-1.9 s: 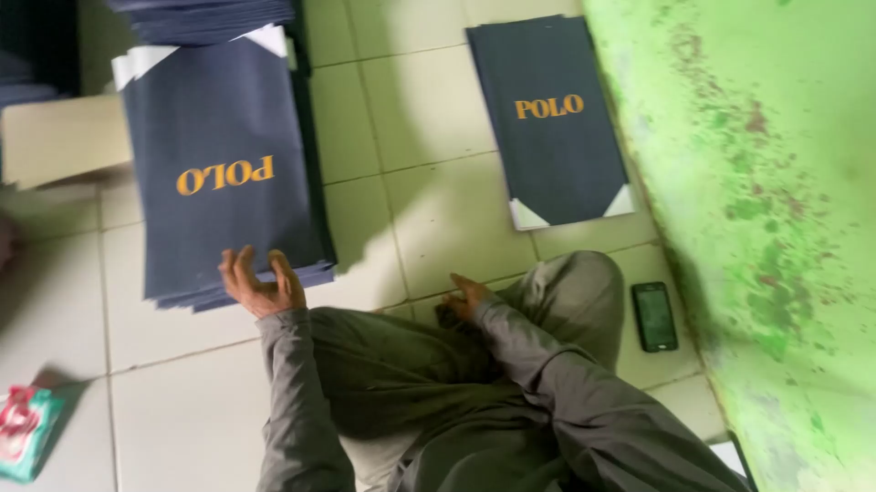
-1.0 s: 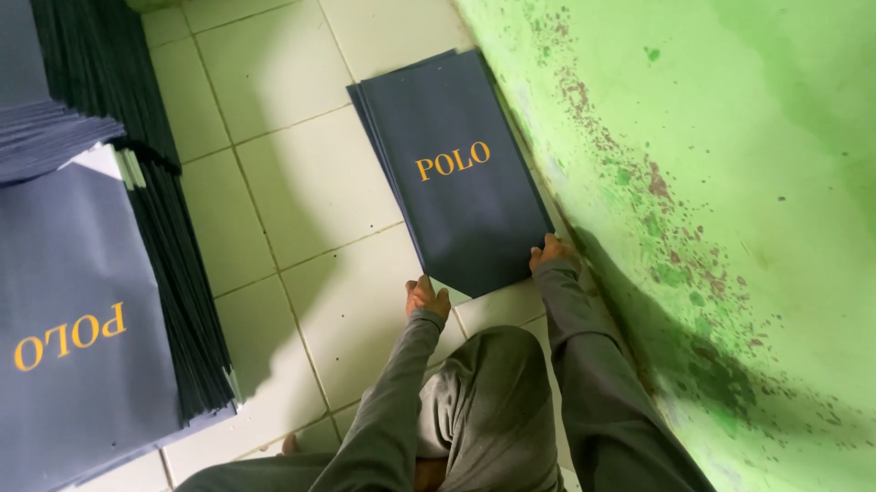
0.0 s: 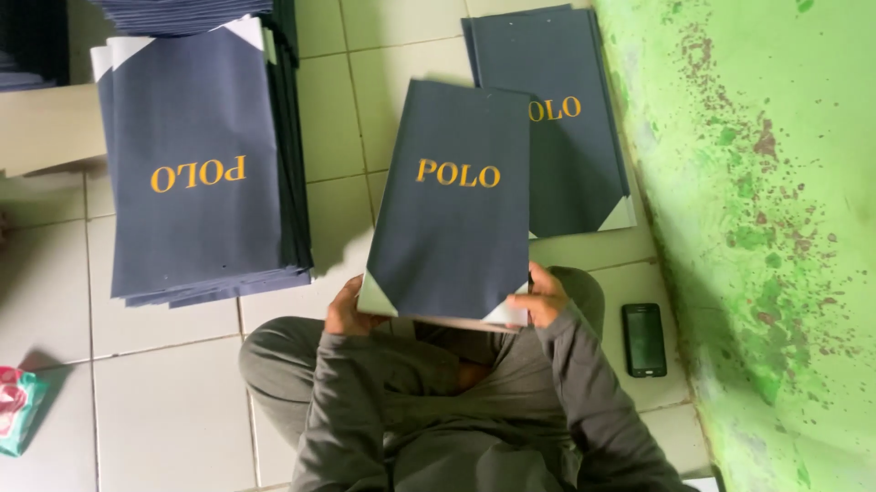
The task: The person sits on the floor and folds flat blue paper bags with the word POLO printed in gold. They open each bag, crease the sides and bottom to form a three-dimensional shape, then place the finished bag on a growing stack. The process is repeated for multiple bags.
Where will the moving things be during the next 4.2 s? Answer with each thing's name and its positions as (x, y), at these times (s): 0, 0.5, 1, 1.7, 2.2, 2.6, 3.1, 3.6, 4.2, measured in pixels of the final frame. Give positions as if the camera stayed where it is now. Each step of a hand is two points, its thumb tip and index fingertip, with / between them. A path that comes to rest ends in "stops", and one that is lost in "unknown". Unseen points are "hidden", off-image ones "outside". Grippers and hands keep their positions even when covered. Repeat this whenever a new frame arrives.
navy POLO paper bag: (456, 198) (424, 283) (404, 144) (390, 210) (373, 240) (401, 257) (406, 262) (400, 252) (374, 251)
left hand: (361, 275)/(375, 273) (386, 275)/(386, 251) (367, 233)/(358, 228) (287, 224)/(235, 183) (265, 256)/(271, 220) (364, 239)/(396, 180) (358, 250)/(364, 253) (406, 283)/(391, 269) (414, 282)/(408, 286)
right hand: (506, 298)/(509, 266) (517, 334)/(522, 307) (463, 208)/(473, 174) (503, 174)/(524, 122) (460, 170)/(436, 151) (424, 233)/(448, 237) (461, 254)/(450, 225) (462, 242)/(436, 201) (416, 229)/(423, 240)

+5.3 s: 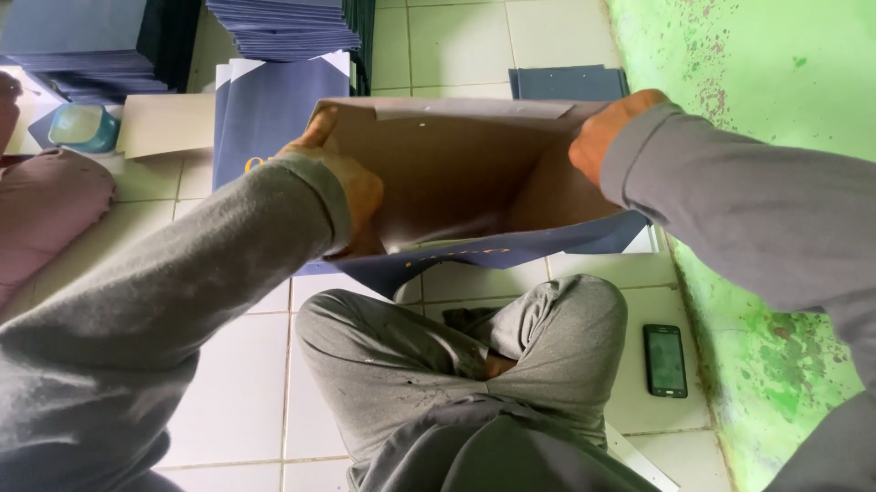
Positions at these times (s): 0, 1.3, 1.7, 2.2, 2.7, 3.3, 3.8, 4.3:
navy POLO paper bag: (472, 191) (482, 170) (468, 170) (482, 168) (481, 168) (487, 162) (481, 163) (468, 152)
left hand: (345, 228)/(312, 240) (346, 192)/(354, 202) (376, 195)/(388, 193) (385, 185)/(386, 178) (356, 189)/(366, 183) (429, 222)/(418, 162) (433, 216)/(408, 177) (431, 197)/(438, 181)
right hand: (621, 161)/(628, 172) (613, 188)/(561, 162) (575, 195)/(547, 198) (586, 195)/(569, 204) (594, 187)/(573, 185) (584, 187)/(557, 168) (631, 186)/(563, 168) (567, 192)/(553, 198)

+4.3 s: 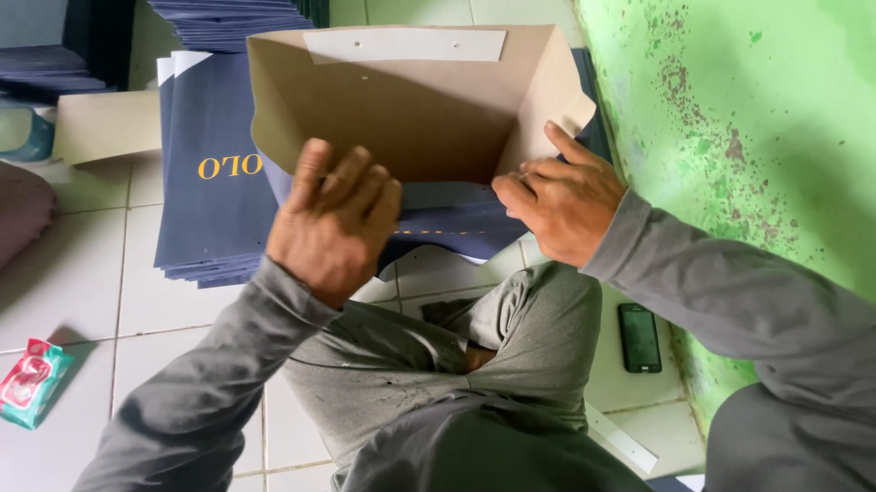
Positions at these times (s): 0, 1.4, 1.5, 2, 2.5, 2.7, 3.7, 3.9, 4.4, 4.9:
navy POLO paper bag: (422, 150) (414, 165) (421, 164) (418, 177) (417, 148) (426, 158) (467, 192) (455, 196) stops
left hand: (385, 201)/(392, 184) (352, 223)/(359, 242) (329, 210)/(336, 228) (432, 267)/(450, 260) (315, 188)/(305, 213) (351, 114)/(338, 134) (334, 210)/(342, 211) (336, 212)/(347, 207) (367, 237)/(328, 220) (438, 276)/(417, 216)
right hand: (527, 186)/(513, 193) (498, 226)/(483, 223) (495, 245)/(485, 239) (499, 93)/(472, 110) (558, 136)/(540, 131) (496, 202)/(532, 198) (596, 198)/(568, 192) (591, 194)/(560, 181) (590, 191)/(555, 182) (577, 194)/(549, 188)

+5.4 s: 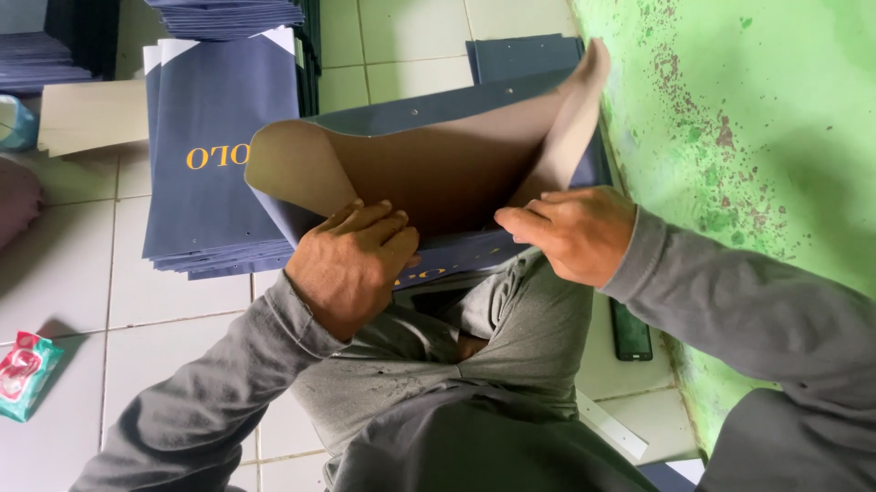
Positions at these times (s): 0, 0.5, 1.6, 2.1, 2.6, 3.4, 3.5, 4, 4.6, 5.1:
navy POLO paper bag: (438, 178) (455, 168) (438, 183) (461, 134) (447, 126) (425, 149) (420, 145) (429, 155) (409, 159) (429, 155)
left hand: (416, 243)/(413, 232) (402, 231)/(402, 244) (497, 312)/(488, 247) (433, 243)/(403, 241) (418, 222)/(403, 180) (417, 240)/(399, 201) (415, 241)/(395, 213) (441, 246)/(426, 227) (468, 244)/(449, 247) (434, 243)/(408, 244)
right hand: (519, 238)/(507, 221) (506, 232)/(519, 226) (514, 136)/(531, 123) (567, 121)/(562, 98) (569, 132)/(545, 129) (508, 226)/(506, 185) (509, 227)/(501, 176) (493, 237)/(508, 223) (470, 237)/(476, 219) (506, 222)/(519, 213)

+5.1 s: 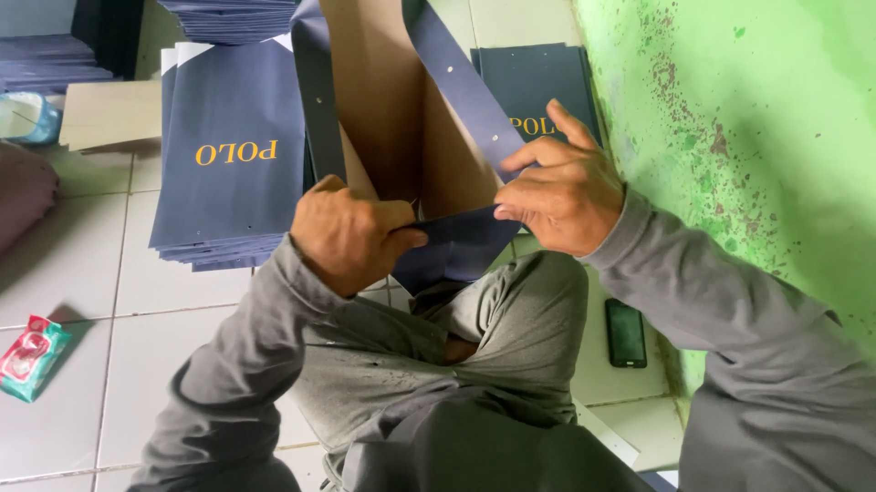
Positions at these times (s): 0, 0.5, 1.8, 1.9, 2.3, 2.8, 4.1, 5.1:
navy POLO paper bag: (418, 148) (411, 148) (479, 121) (476, 118) (452, 121) (456, 105) (405, 128) (442, 95)
left hand: (420, 232)/(396, 233) (401, 236)/(375, 228) (419, 221)/(404, 195) (398, 204)/(387, 176) (364, 202)/(348, 166) (409, 223)/(387, 176) (447, 265)/(430, 210) (410, 157)/(412, 132)
right hand: (491, 214)/(504, 206) (498, 191)/(506, 183) (449, 174)/(440, 159) (452, 173)/(438, 154) (466, 196)/(472, 191) (404, 196)/(397, 210) (497, 118)/(494, 75) (500, 149)/(495, 116)

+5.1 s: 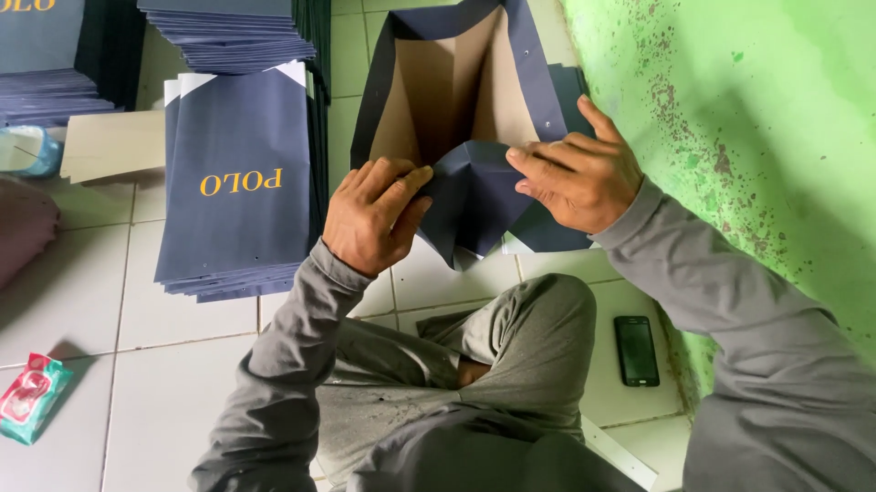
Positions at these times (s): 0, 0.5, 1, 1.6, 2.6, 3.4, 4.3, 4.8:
navy POLO paper bag: (458, 134) (465, 137) (444, 132) (458, 139) (490, 162) (438, 237) (443, 220) (429, 201)
left hand: (429, 196)/(430, 171) (444, 196)/(445, 184) (472, 187)/(441, 203) (421, 187)/(386, 150) (418, 230)/(421, 217) (356, 194)/(344, 203) (386, 189)/(369, 186) (345, 180)/(330, 169)
right hand: (516, 183)/(510, 152) (521, 173)/(524, 176) (487, 181)/(509, 184) (506, 171)/(515, 150) (434, 208)/(426, 175) (523, 170)/(548, 172) (539, 158)/(548, 130) (509, 199)/(520, 194)

